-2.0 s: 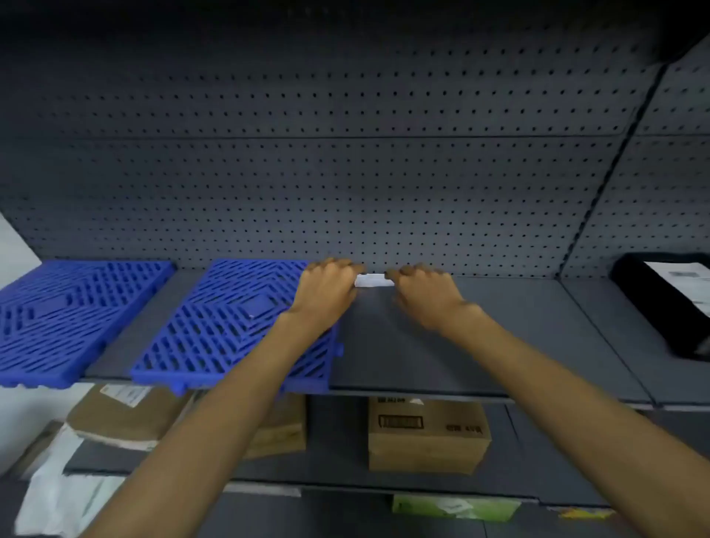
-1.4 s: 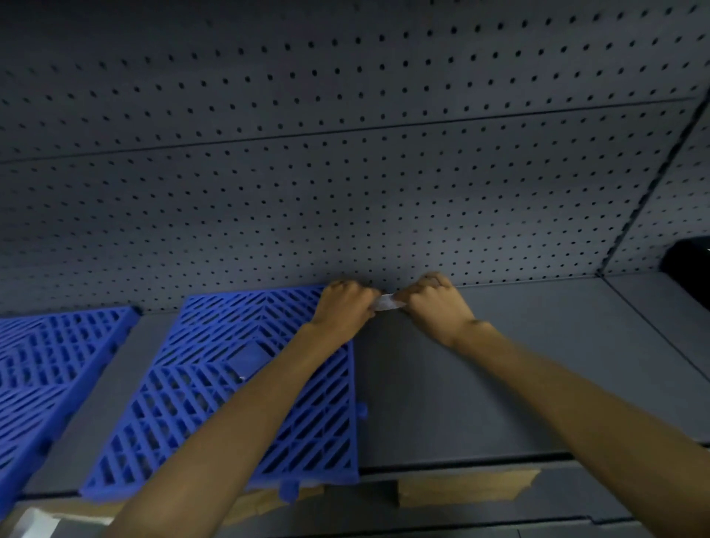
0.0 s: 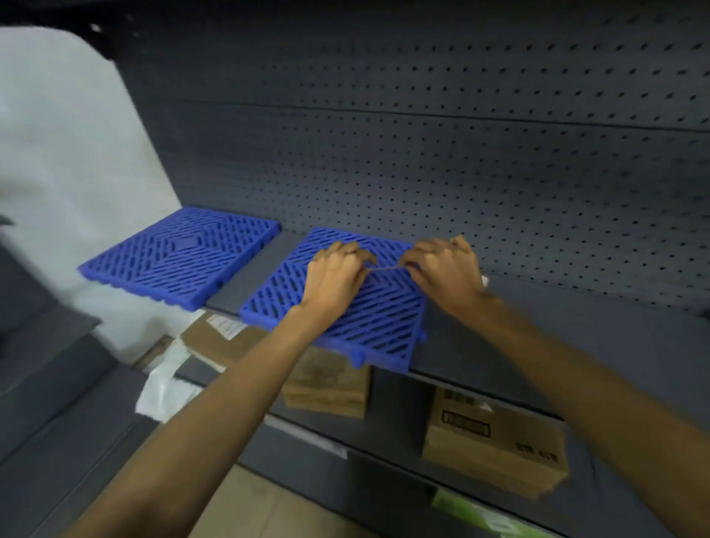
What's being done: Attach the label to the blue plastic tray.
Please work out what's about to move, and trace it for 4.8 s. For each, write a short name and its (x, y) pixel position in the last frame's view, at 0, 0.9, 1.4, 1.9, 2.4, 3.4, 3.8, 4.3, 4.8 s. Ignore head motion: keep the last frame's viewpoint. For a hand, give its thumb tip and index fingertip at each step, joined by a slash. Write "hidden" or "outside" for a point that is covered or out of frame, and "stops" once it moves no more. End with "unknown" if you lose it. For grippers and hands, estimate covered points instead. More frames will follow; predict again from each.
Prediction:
small white paper label: (384, 267) (148, 263) (137, 274) (140, 274) (147, 275) stops
long white paper label: (485, 282) (485, 282) (485, 282) (485, 282) (485, 282) (467, 278) (470, 272) (412, 268) (338, 295)
left hand: (364, 264)/(370, 256) (121, 265)/(122, 263) (116, 284)/(115, 276) (118, 280)/(127, 269) (253, 255)/(261, 249) (450, 275)/(456, 261) (455, 259)/(467, 254) (388, 259)/(396, 258) (314, 289)/(314, 289)
right hand: (410, 260)/(405, 261) (163, 257)/(162, 259) (145, 279)/(143, 273) (143, 290)/(142, 279) (289, 276)/(290, 269) (492, 279)/(485, 274) (491, 266)/(485, 266) (434, 268)/(428, 265) (357, 292)/(352, 292)

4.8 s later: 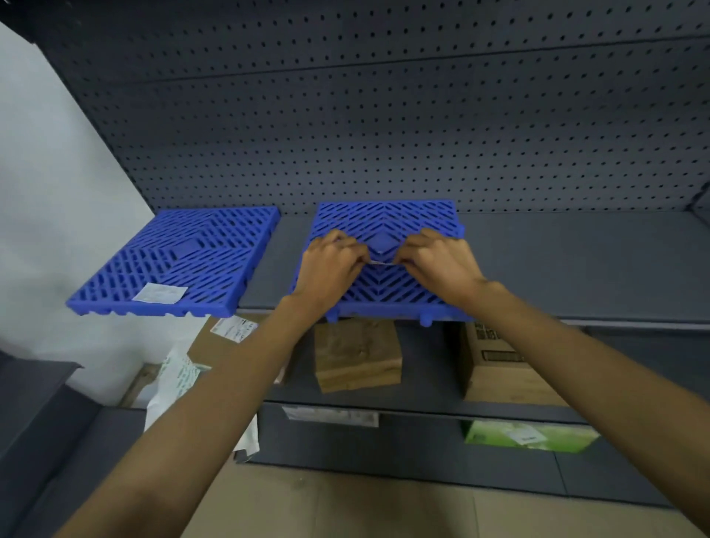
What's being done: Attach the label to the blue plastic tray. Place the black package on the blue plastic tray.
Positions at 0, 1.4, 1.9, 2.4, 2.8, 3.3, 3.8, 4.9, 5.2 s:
long white paper label: (383, 263) (370, 294) stops
black package with white label: outside outside outside outside outside outside outside (437, 336) (212, 364)
black package with white label: hidden outside outside outside outside outside outside (641, 252) (421, 270)
left hand: (359, 261)/(359, 262) (573, 312)/(570, 292) outside outside outside outside outside (667, 419)/(616, 404) (401, 448)/(305, 441)
right hand: (408, 253)/(399, 255) (700, 362)/(693, 341) outside outside outside outside outside (670, 339)/(619, 255) (446, 349)/(400, 266)

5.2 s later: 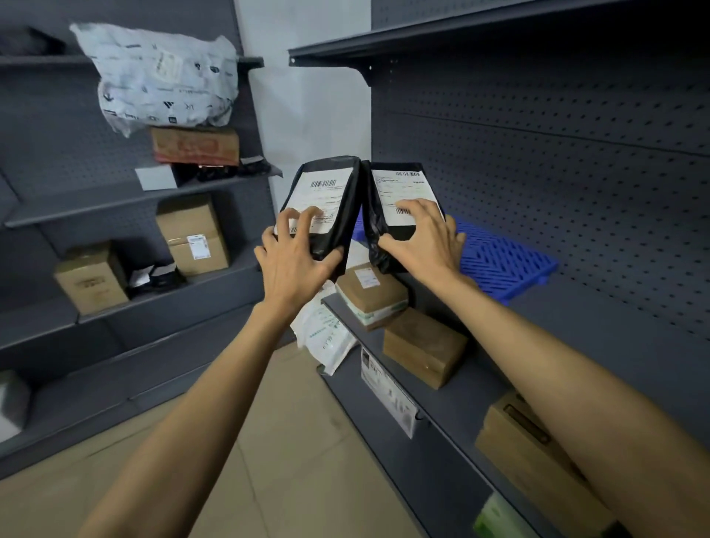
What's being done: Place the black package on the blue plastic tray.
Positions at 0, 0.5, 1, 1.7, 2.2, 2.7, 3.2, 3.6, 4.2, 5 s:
black package with white label: (319, 209) (318, 158) (335, 162) (336, 183) (344, 190) stops
black package with white label: (402, 209) (373, 160) (382, 173) (384, 192) (389, 196) stops
left hand: (339, 248)/(316, 217) (328, 178)/(313, 161) (340, 176)/(334, 164) (341, 197)/(340, 184) (358, 212)/(369, 199) (476, 323)/(500, 311) outside unknown
right hand: (382, 236)/(397, 205) (362, 176)/(371, 159) (369, 181)/(379, 171) (364, 197)/(381, 190) (403, 235)/(416, 222) (550, 442)/(588, 420) unknown

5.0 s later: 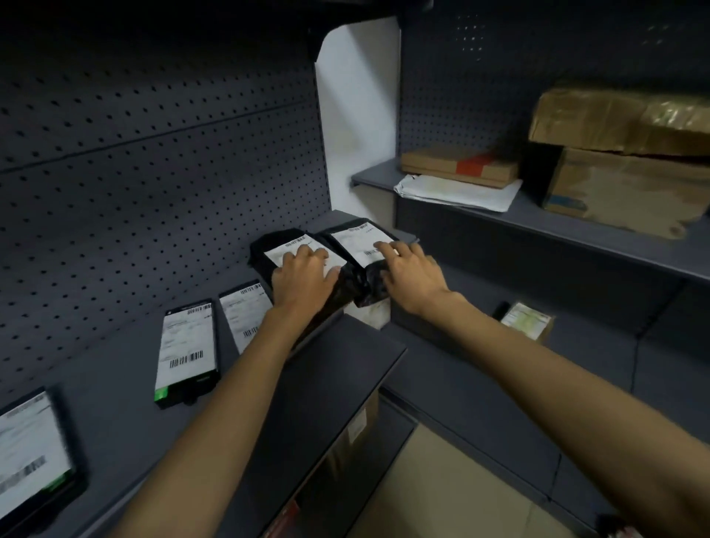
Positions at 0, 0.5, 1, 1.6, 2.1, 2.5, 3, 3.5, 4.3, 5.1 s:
black package with white label: (303, 264) (303, 264) (303, 264) (314, 274) (142, 480) hidden hidden hidden hidden hidden
black package with white label: (366, 252) (366, 252) (366, 252) (372, 232) (265, 316) hidden hidden hidden hidden hidden
left hand: (336, 266)/(323, 257) (348, 253)/(308, 239) (347, 268)/(298, 254) (361, 275)/(310, 260) (267, 439)/(140, 476) unknown
right hand: (385, 270)/(380, 242) (351, 267)/(357, 234) (363, 274)/(354, 235) (372, 262)/(362, 218) (282, 364)/(246, 291) unknown

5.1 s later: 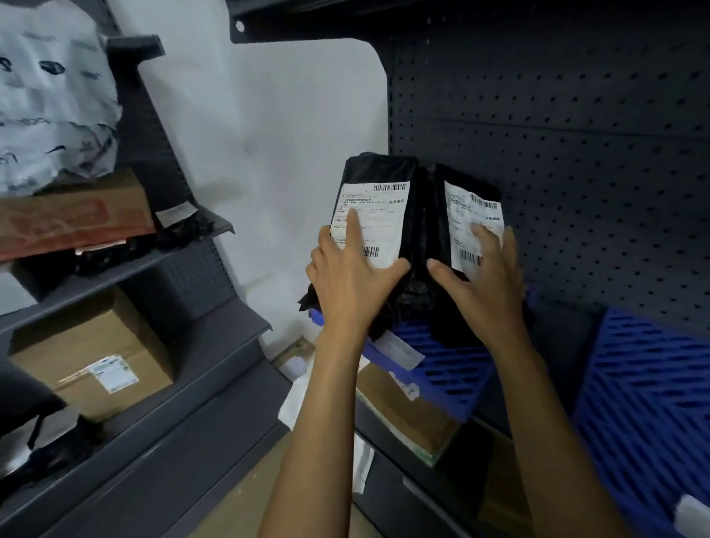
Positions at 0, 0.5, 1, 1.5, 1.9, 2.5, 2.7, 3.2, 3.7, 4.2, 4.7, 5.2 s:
black package with white label: (372, 233) (376, 241) (367, 258) stops
black package with white label: (468, 244) (451, 265) (454, 259) stops
left hand: (404, 257)/(348, 208) (398, 247)/(378, 219) (441, 261)/(453, 237) outside unknown
right hand: (428, 261)/(471, 222) (410, 270)/(440, 250) (462, 287)/(480, 275) outside unknown

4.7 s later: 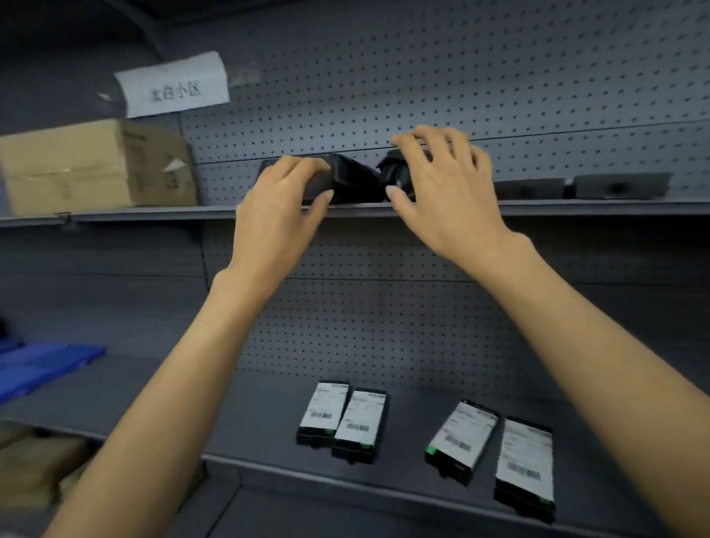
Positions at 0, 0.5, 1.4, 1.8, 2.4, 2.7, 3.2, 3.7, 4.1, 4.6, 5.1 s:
black package with white label: (322, 180) (332, 179) (306, 174) (296, 167) (251, 212) (160, 268) outside outside outside outside outside
black package with white label: (419, 175) (427, 177) (422, 165) (419, 155) (411, 197) (304, 247) (109, 453) outside outside outside outside
left hand: (328, 188)/(323, 163) (354, 179)/(331, 156) (304, 176)/(306, 186) (350, 233)/(307, 210) (300, 289)/(231, 219) (222, 341)/(138, 279) outside outside outside outside outside
right hand: (392, 186)/(402, 138) (395, 184)/(410, 148) (394, 196)/(386, 187) (366, 203)/(391, 183) (352, 278)/(400, 197) (270, 332)/(296, 247) outside/(99, 444) outside outside outside outside

